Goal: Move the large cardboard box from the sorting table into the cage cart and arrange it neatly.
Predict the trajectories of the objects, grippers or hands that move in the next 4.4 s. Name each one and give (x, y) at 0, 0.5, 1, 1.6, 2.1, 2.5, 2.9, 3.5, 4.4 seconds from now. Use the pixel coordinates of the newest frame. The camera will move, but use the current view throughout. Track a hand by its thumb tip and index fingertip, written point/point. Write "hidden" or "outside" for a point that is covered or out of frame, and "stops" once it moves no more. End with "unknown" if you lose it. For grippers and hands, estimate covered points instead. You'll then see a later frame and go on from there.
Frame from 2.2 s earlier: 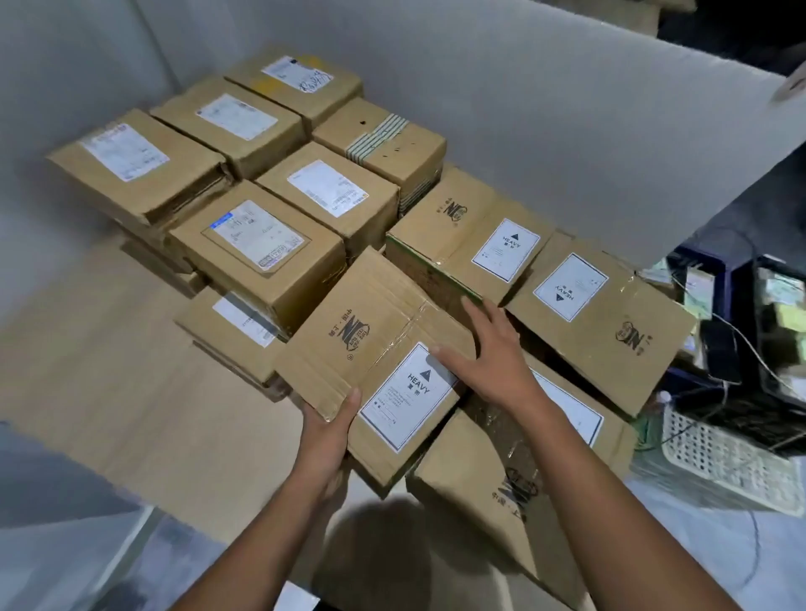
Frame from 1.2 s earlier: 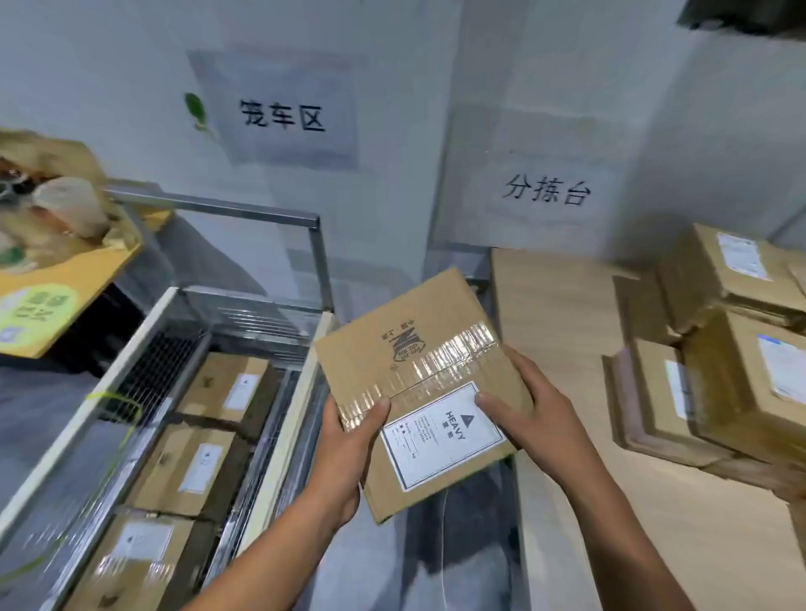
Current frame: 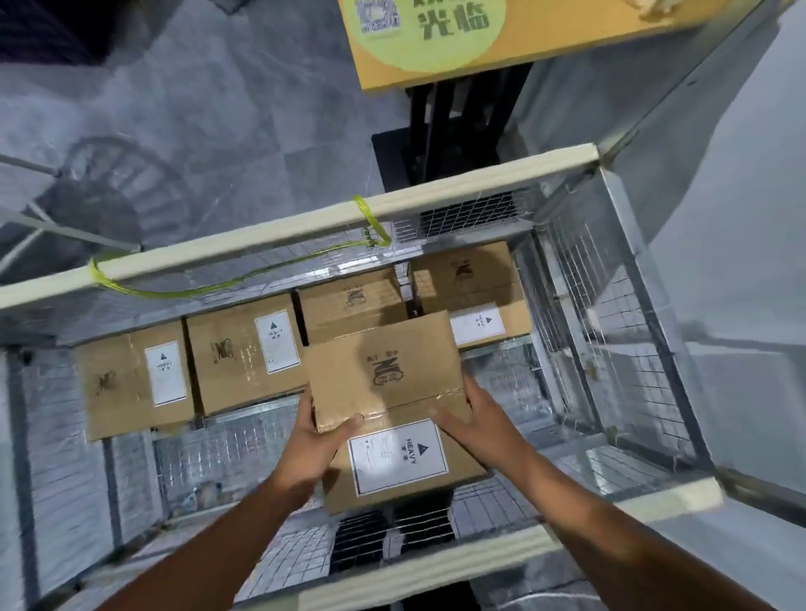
large cardboard box with HEAVY label: (393, 409) (391, 430) (392, 442) (397, 424) (405, 419) (434, 414) (500, 397) (514, 386) (520, 396)
left hand: (363, 424)/(335, 384) (363, 424)/(329, 396) (361, 427)/(331, 403) (375, 420)/(354, 407) (389, 415)/(358, 401) (412, 415)/(384, 392) (477, 394)/(446, 372) (488, 389)/(457, 360) unknown
right hand: (427, 409)/(440, 372) (420, 435)/(436, 395) (423, 445)/(430, 410) (422, 429)/(430, 402) (423, 426)/(439, 397) (444, 410)/(473, 355) (504, 400)/(516, 345) (508, 385)/(529, 345) unknown

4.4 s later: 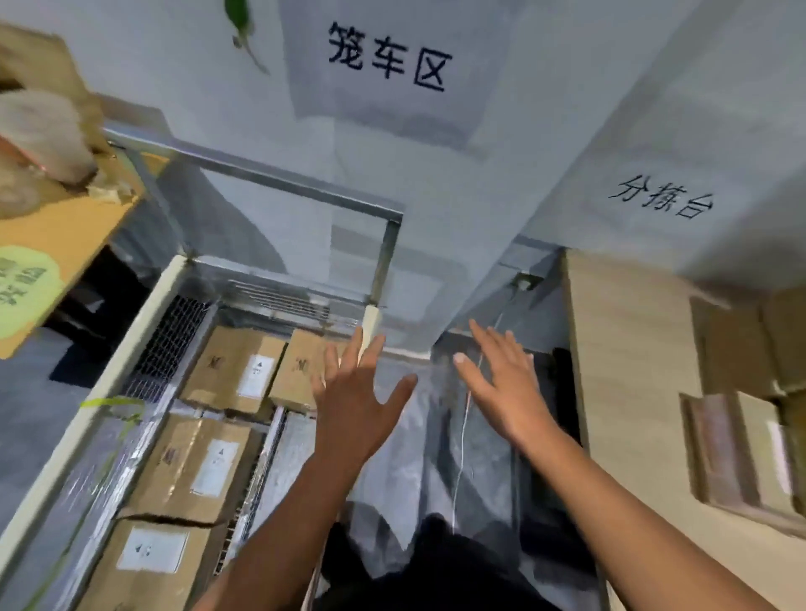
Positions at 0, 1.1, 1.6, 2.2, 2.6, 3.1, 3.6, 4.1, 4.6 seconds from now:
large cardboard box with HEAVY label: hidden outside outside outside (518, 501) (220, 465) (220, 458) (256, 465) (254, 468)
left hand: (415, 373)/(381, 334) outside outside outside/(709, 600) (483, 532)/(433, 454) (207, 515)/(99, 517) (216, 486)/(160, 510) (249, 480)/(210, 515) (261, 482)/(220, 501)
right hand: (459, 354)/(469, 318) outside outside outside (561, 523)/(620, 473) (257, 446)/(255, 371) (226, 432)/(227, 392) (259, 448)/(243, 419) (259, 453)/(238, 436)

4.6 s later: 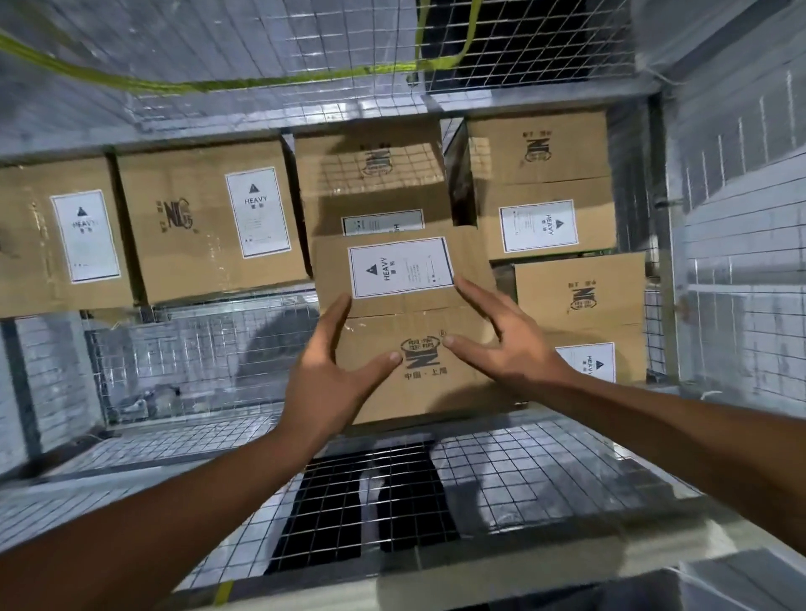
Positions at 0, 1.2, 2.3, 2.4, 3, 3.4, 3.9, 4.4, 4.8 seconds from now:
large cardboard box with HEAVY label: (413, 325) (441, 344) stops
left hand: (397, 361)/(345, 296) (429, 378)/(394, 298) unknown
right hand: (448, 336)/(458, 272) (461, 364)/(468, 290) unknown

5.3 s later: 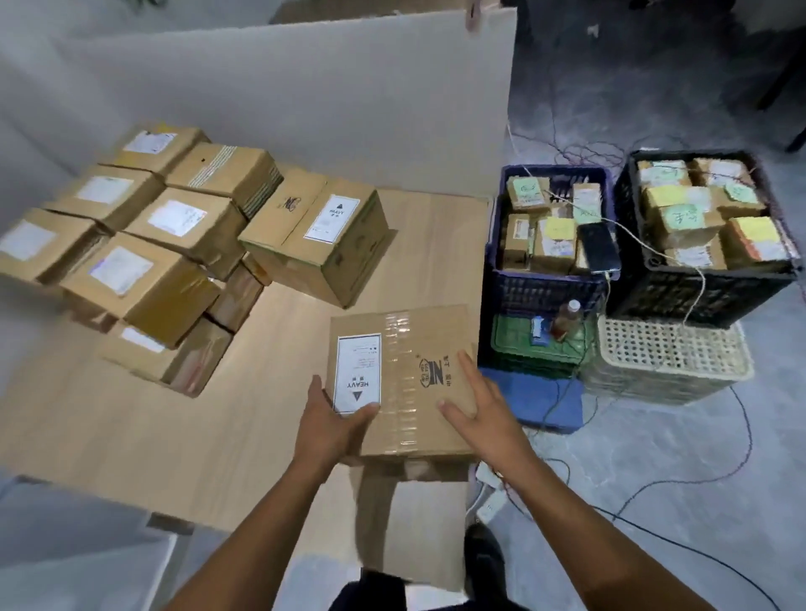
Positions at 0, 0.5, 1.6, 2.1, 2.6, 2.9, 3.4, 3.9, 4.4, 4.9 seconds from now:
large cardboard box with HEAVY label: (403, 382) (357, 490) outside outside outside outside outside outside outside outside
left hand: (381, 406)/(328, 378) (322, 557)/(301, 540) outside outside outside outside outside outside outside outside
right hand: (439, 399)/(462, 349) (387, 525)/(393, 439) outside outside outside outside outside outside outside outside

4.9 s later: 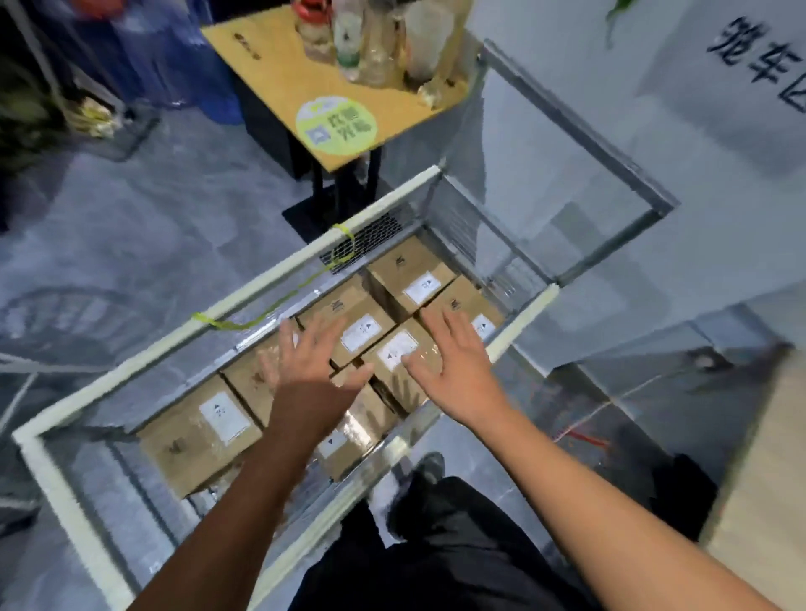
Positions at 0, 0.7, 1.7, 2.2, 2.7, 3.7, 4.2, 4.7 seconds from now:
large cardboard box with HEAVY label: hidden hidden outside outside outside outside outside (115, 521)
left hand: (374, 361)/(343, 313) outside outside outside outside outside outside/(369, 529) (104, 534)/(63, 497)
right hand: (405, 353)/(423, 307) outside outside outside outside outside outside (186, 519)/(227, 428)

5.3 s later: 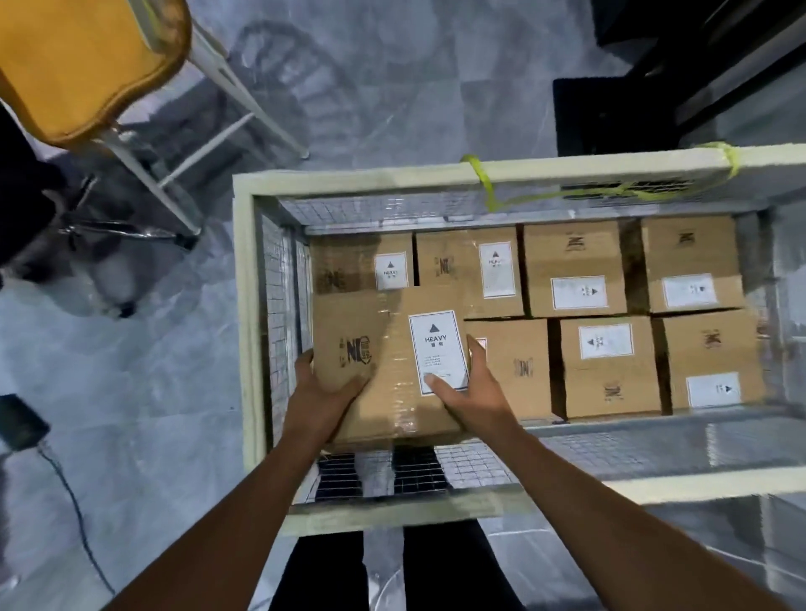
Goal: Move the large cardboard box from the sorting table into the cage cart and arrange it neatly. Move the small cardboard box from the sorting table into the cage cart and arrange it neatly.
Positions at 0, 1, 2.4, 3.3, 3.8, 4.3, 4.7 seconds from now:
large cardboard box with HEAVY label: (390, 365) (392, 377) (345, 560) hidden hidden hidden hidden
left hand: (369, 371)/(317, 348) (376, 383)/(340, 364) outside/(466, 492) unknown
right hand: (428, 381)/(451, 339) (412, 397)/(437, 343) outside unknown

